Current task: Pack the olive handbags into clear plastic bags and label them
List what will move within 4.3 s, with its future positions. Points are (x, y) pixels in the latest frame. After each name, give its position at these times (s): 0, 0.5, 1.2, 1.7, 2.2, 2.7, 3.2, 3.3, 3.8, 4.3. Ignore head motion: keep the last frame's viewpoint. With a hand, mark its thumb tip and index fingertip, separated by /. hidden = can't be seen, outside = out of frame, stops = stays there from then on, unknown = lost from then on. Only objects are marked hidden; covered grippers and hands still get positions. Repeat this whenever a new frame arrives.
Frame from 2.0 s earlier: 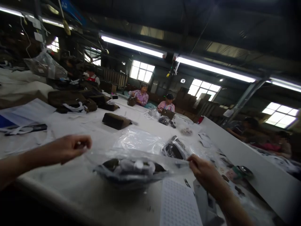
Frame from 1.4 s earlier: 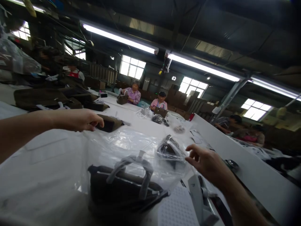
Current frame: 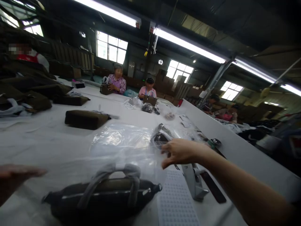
olive handbag: (103, 201) (100, 195) (113, 154) (119, 162) (119, 157) stops
clear plastic bag: (103, 187) (101, 183) (115, 152) (117, 171) stops
white sheet of labels: (175, 198) (175, 198) (175, 198) (175, 198) (175, 198) (180, 207) (182, 200) (183, 196) (189, 190) (194, 193)
right hand: (158, 165)/(158, 163) (159, 151)/(155, 148) (154, 113)/(156, 116) (151, 174)/(150, 180) (175, 197)/(173, 200) (189, 221)/(190, 213) (192, 214)/(193, 205) (194, 197)/(197, 191) (190, 172)/(192, 166) (191, 172)/(190, 172)

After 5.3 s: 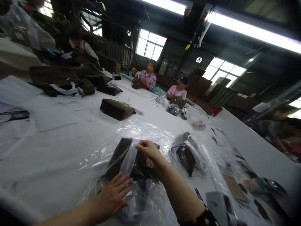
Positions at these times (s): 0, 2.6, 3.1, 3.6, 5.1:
olive handbag: (129, 163) hidden (133, 129) (136, 156) (133, 163)
clear plastic bag: (128, 173) (111, 123) (138, 120) (134, 168) (124, 177)
left hand: (125, 202)/(134, 188) (69, 138)/(90, 140) (106, 89)/(114, 101) (100, 183)/(101, 185) (132, 185)/(135, 173)

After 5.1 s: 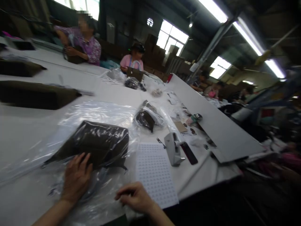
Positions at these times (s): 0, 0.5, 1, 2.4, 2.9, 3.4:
olive handbag: (94, 148) (93, 147) (93, 147) (93, 148) (88, 154) (82, 162)
clear plastic bag: (89, 164) (90, 163) (91, 161) (85, 161) (80, 165) (74, 169)
right hand: (125, 191)/(124, 188) (185, 152)/(187, 149) (180, 164)/(183, 169) (110, 182)/(105, 191) unknown

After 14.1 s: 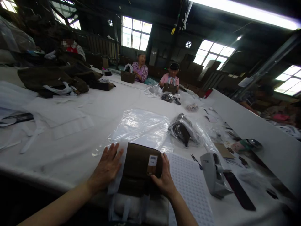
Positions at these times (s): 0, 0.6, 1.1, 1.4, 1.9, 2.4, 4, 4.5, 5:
olive handbag: (137, 171) (136, 162) (135, 156) stops
left hand: (121, 162)/(126, 150) (137, 159)/(143, 148) (120, 139)/(119, 140) (125, 140)/(130, 141) (114, 135)/(112, 140) (121, 120)/(119, 124) (133, 138)/(135, 137) unknown
right hand: (153, 172)/(156, 154) (138, 163)/(141, 147) (152, 137)/(151, 131) (136, 138)/(129, 133) (146, 136)/(143, 130) (138, 144)/(136, 133) (170, 137)/(173, 136) (172, 152)/(172, 148) (169, 147)/(172, 138)

